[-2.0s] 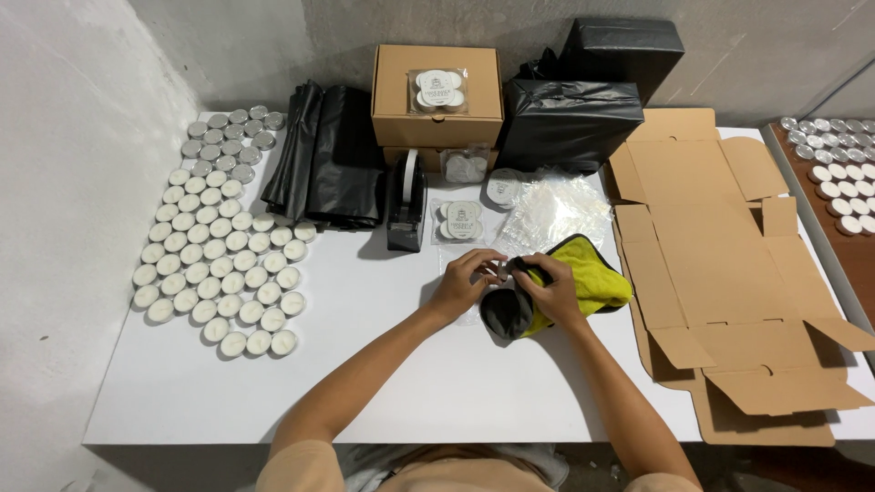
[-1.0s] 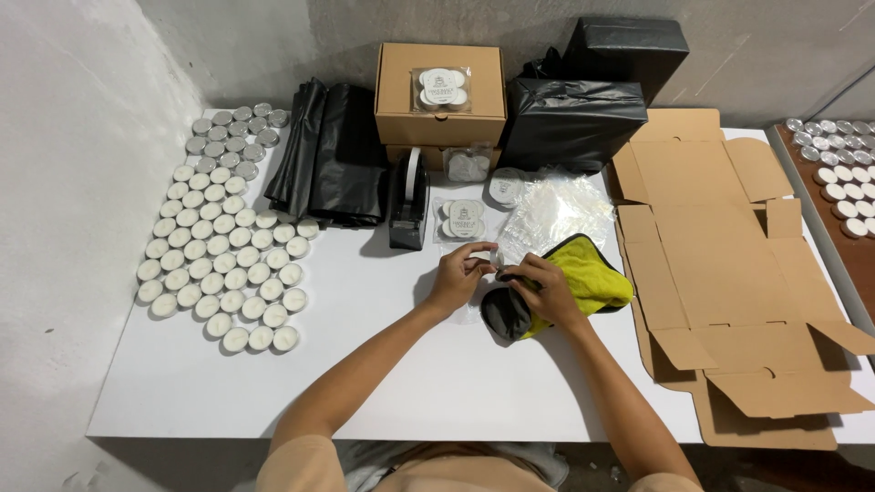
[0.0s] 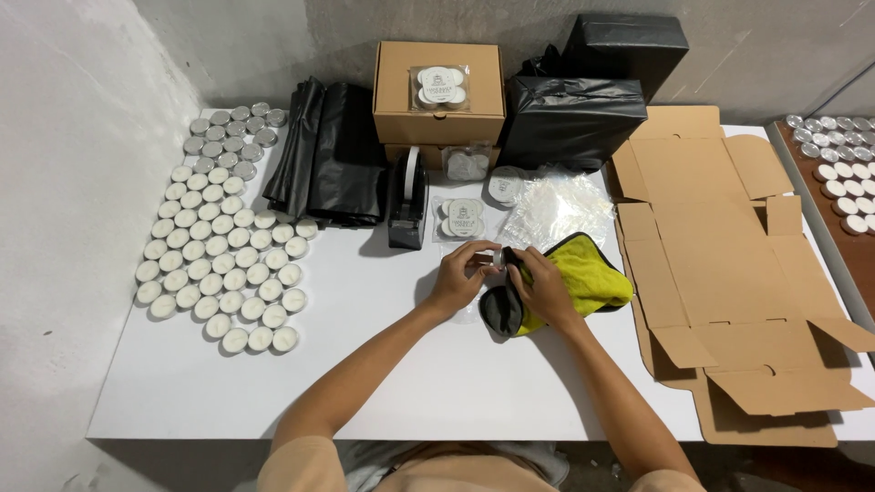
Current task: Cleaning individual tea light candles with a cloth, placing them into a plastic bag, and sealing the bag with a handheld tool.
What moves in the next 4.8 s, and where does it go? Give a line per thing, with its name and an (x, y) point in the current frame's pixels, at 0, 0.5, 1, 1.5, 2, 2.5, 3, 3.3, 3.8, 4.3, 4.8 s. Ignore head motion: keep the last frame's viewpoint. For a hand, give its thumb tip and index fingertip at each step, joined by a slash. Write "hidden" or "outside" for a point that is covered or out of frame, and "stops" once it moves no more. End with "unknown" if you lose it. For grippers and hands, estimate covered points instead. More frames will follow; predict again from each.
right hand: (510, 262)/(505, 253) (509, 265)/(507, 257) (507, 269)/(500, 263) (498, 286)/(507, 253) (518, 261)/(514, 255) (514, 263)/(508, 251) (524, 260)/(506, 250) (502, 277)/(494, 267) (502, 272)/(507, 265) (507, 264)/(507, 251) (523, 255)/(510, 248)

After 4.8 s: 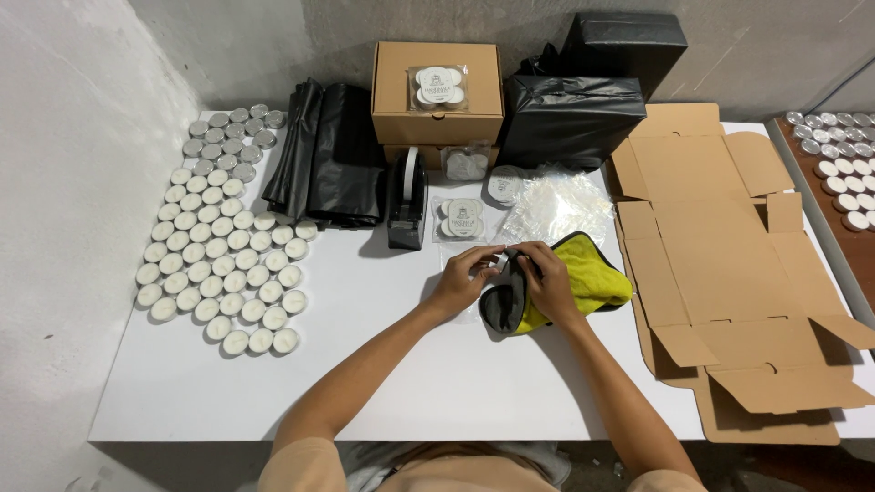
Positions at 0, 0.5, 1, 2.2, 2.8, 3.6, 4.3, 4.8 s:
right hand: (523, 254)/(509, 248) (507, 268)/(497, 260) (501, 270)/(504, 264) (527, 251)/(511, 249) (525, 250)/(510, 252) (515, 257)/(515, 250) (505, 273)/(501, 265) (513, 263)/(499, 257)

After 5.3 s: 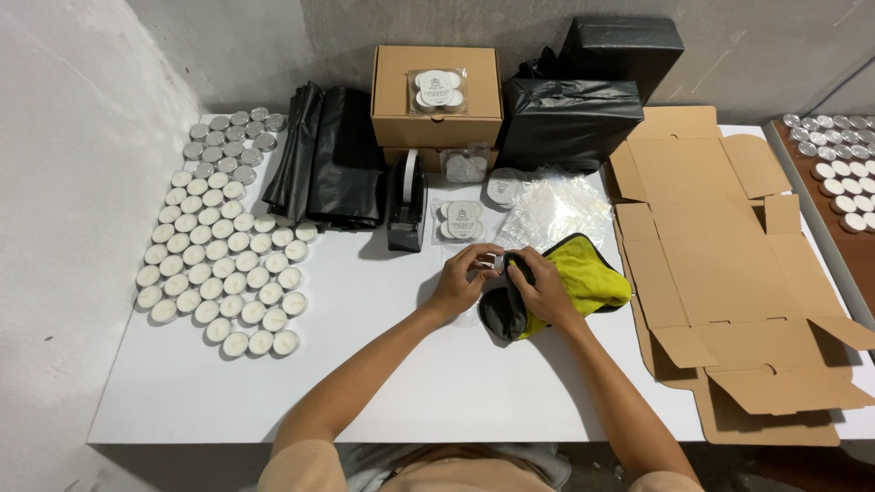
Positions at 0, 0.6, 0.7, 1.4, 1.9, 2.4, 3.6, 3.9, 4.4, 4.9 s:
right hand: (510, 260)/(501, 255) (517, 258)/(510, 251) (522, 253)/(515, 247) (518, 254)/(510, 248) (502, 277)/(495, 271) (515, 265)/(513, 257) (519, 263)/(512, 254) (519, 264)/(508, 258) (516, 263)/(513, 254) (520, 256)/(509, 247)

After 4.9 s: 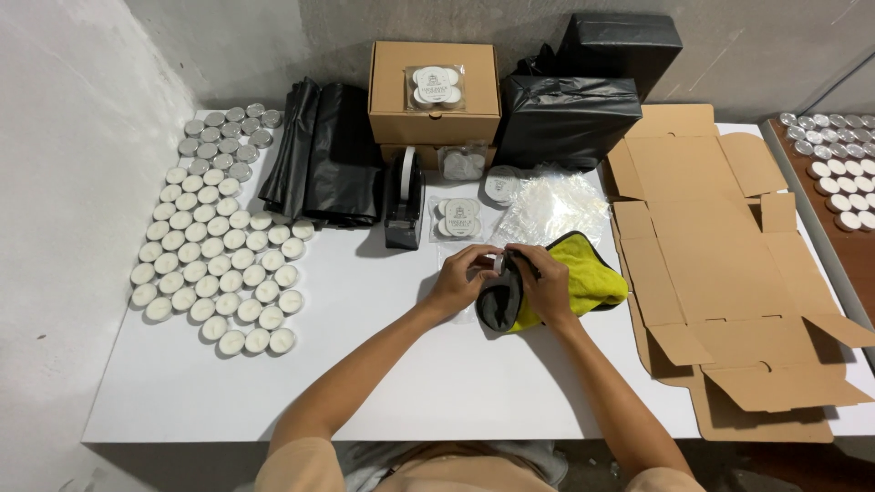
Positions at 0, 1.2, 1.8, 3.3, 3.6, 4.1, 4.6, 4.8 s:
yellow and grey cloth: (567, 282) (594, 280) (586, 285) stops
white tea light candle: (495, 262) (480, 246) (441, 254) (435, 295) (432, 294) (456, 285) (456, 283) (447, 274)
left hand: (499, 270)/(501, 252) (486, 256)/(476, 226) (460, 258)/(460, 242) (440, 292)/(438, 291) (441, 288)/(439, 287) (447, 294)/(447, 288) stops
right hand: (518, 254)/(507, 245) (519, 297)/(513, 240) (464, 308)/(463, 298) (478, 288)/(482, 279) (453, 324)/(460, 317) (469, 303)/(460, 300) (474, 298)/(475, 301) (479, 295)/(461, 290)

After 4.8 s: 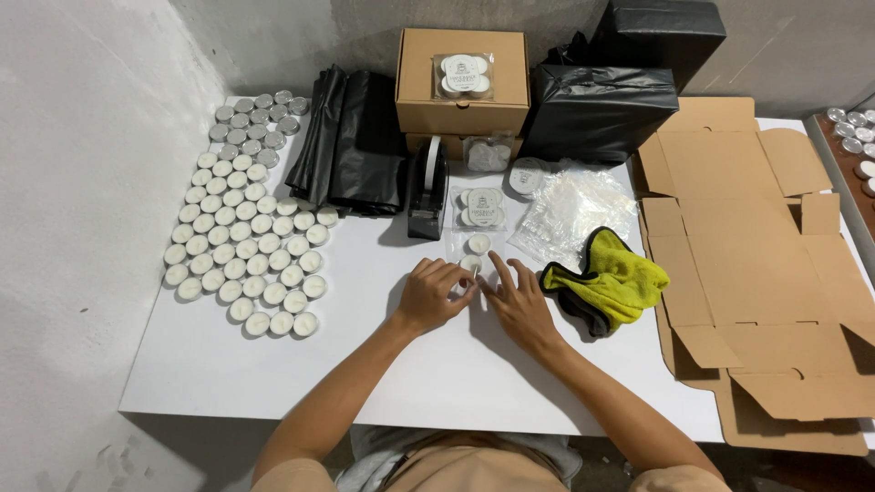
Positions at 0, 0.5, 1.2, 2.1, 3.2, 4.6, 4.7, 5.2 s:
yellow and grey cloth: (611, 280) (611, 280) (611, 280) (611, 280) (611, 280) (535, 299) (535, 300) (541, 287)
white tea light candle: (470, 265) (468, 253) (470, 245) stops
white tea light candle: (317, 235) (317, 235) (317, 235) (317, 235) (330, 247) (531, 257) stops
left hand: (473, 285)/(471, 281) (468, 289)/(468, 272) (475, 297)/(459, 250) (466, 292)/(466, 255) (336, 256)/(324, 245) (539, 269)/(535, 245) stops
right hand: (501, 287)/(483, 282) (498, 295)/(477, 280) (485, 287)/(493, 287) (479, 289)/(484, 245) (476, 295)/(476, 255) (545, 250)/(545, 242) (546, 252)/(540, 244) (565, 254)/(560, 237)

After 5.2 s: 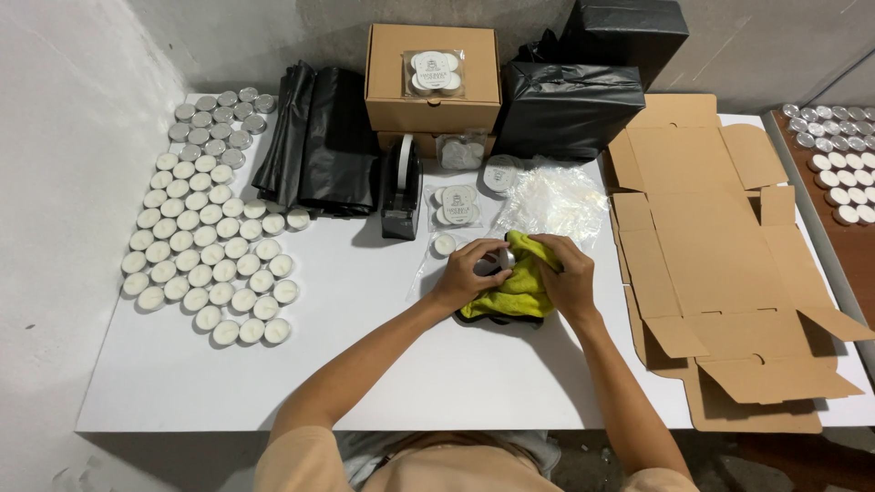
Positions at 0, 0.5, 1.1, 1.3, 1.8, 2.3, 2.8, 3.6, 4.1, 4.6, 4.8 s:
white tea light candle: (503, 258) (506, 259) (500, 251) (496, 249) (502, 248) (501, 256) (489, 246) (500, 254) stops
right hand: (536, 251)/(531, 235) (518, 258)/(512, 246) (518, 266)/(507, 255) (511, 266)/(514, 241) (516, 260)/(516, 247) (523, 252)/(513, 249) (554, 252)/(546, 243) (525, 245)/(517, 239) (522, 243)/(523, 265) (512, 260)/(514, 261) (509, 258)/(510, 251)

